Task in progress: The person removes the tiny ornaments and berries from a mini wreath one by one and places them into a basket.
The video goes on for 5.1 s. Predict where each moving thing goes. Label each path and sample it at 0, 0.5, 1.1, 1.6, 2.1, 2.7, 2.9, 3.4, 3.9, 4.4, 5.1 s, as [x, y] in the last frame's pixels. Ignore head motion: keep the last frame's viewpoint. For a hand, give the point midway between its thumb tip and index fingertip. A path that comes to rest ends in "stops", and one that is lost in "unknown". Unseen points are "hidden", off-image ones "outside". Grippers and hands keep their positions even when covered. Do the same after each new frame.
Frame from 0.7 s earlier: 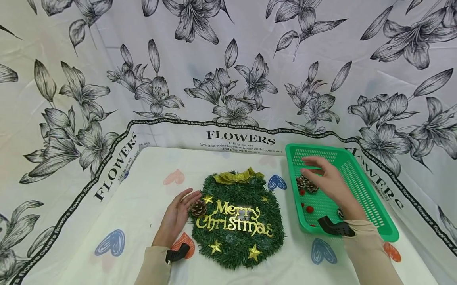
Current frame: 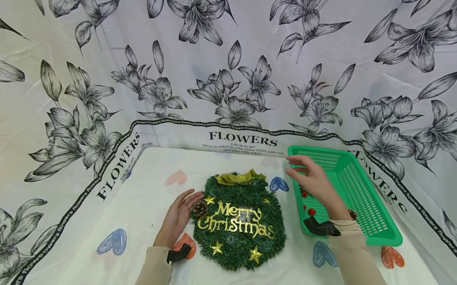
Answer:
right hand: [282, 164] [273, 164] [261, 168] [251, 170] [239, 170] [221, 173] [214, 175] [203, 182] [194, 193] [189, 204] [190, 206]

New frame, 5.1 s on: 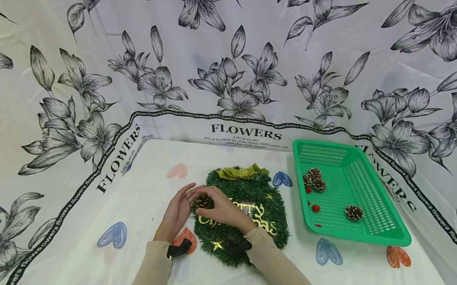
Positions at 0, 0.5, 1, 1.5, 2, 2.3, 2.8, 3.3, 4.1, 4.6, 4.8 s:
small brown pine cone: [203, 201] [202, 202] [201, 204] [204, 202] [217, 199] [225, 197] [240, 191] [250, 186] [270, 177] [287, 173] [294, 173]
right hand: [190, 201] [191, 202] [189, 206] [191, 203] [204, 201] [212, 199] [228, 192] [239, 187] [261, 177] [278, 173] [285, 173]

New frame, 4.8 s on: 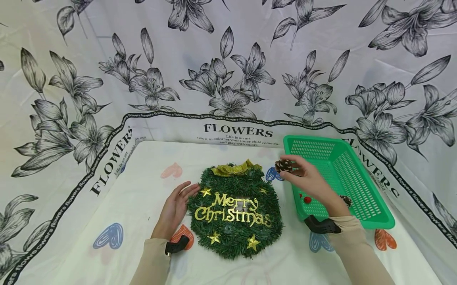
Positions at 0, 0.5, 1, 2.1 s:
small brown pine cone: [285, 165] [298, 167] [308, 169] [320, 171]
right hand: [276, 166] [288, 166] [300, 168] [310, 170]

